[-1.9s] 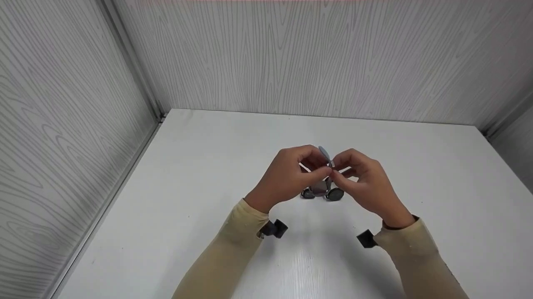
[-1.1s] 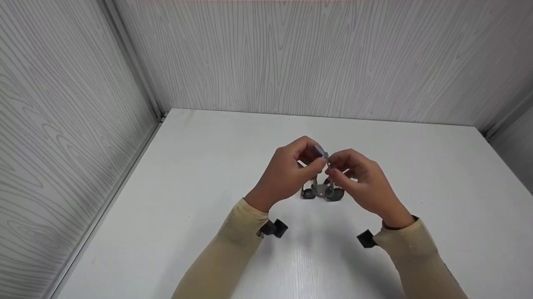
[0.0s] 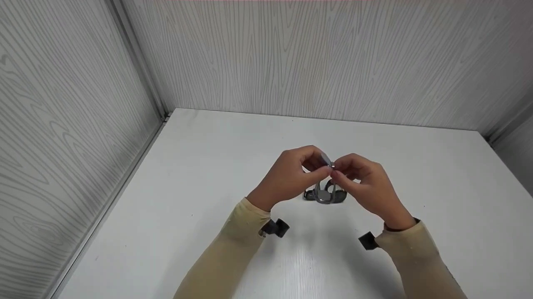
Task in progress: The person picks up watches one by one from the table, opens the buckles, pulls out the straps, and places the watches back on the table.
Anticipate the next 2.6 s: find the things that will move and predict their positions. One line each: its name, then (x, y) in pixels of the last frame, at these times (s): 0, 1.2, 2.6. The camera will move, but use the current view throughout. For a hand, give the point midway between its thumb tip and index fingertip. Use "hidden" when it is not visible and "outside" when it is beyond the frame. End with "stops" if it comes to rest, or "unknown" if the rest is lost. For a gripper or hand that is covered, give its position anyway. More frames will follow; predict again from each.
watch with gray-blue strap: (325, 186) (323, 178) (316, 179)
left hand: (326, 165) (317, 149) (312, 154)

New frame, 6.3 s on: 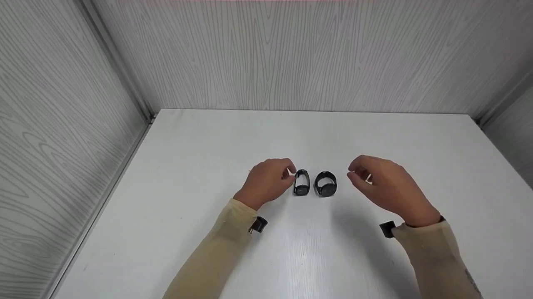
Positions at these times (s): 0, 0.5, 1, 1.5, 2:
left hand: (290, 172) (291, 180) stops

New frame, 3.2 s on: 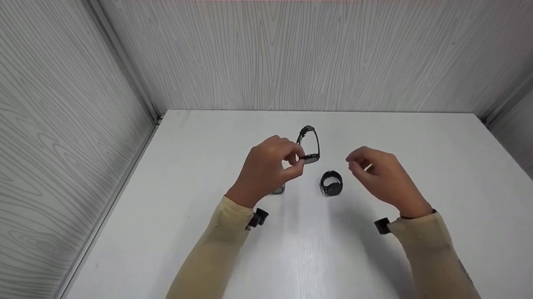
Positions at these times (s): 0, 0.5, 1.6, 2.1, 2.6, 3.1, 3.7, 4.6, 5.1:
black watch with slim strap: (309, 145) (327, 160) (324, 161) (321, 167) (317, 170) (316, 169) (315, 167) (315, 171) (314, 174)
left hand: (297, 156) (312, 170) (319, 158) (318, 163) (314, 161) (321, 160) stops
right hand: (344, 160) (328, 155) (327, 154) (327, 153) (323, 159) (321, 158) (320, 160) (324, 155) (323, 160)

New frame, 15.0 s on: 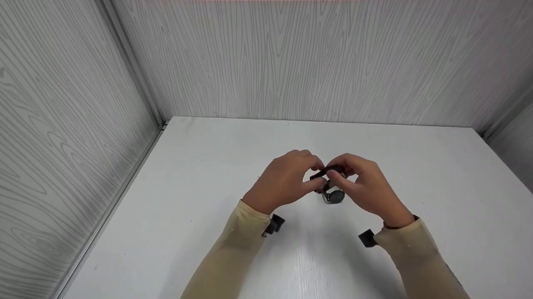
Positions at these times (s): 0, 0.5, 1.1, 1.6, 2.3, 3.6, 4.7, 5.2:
black watch with slim strap: (325, 178) (324, 172) (322, 179) (319, 181) (320, 178) (317, 191) (323, 189) (319, 186)
right hand: (323, 169) (331, 158) (325, 163) (329, 170) (329, 175) (328, 183) (332, 173) (328, 173)

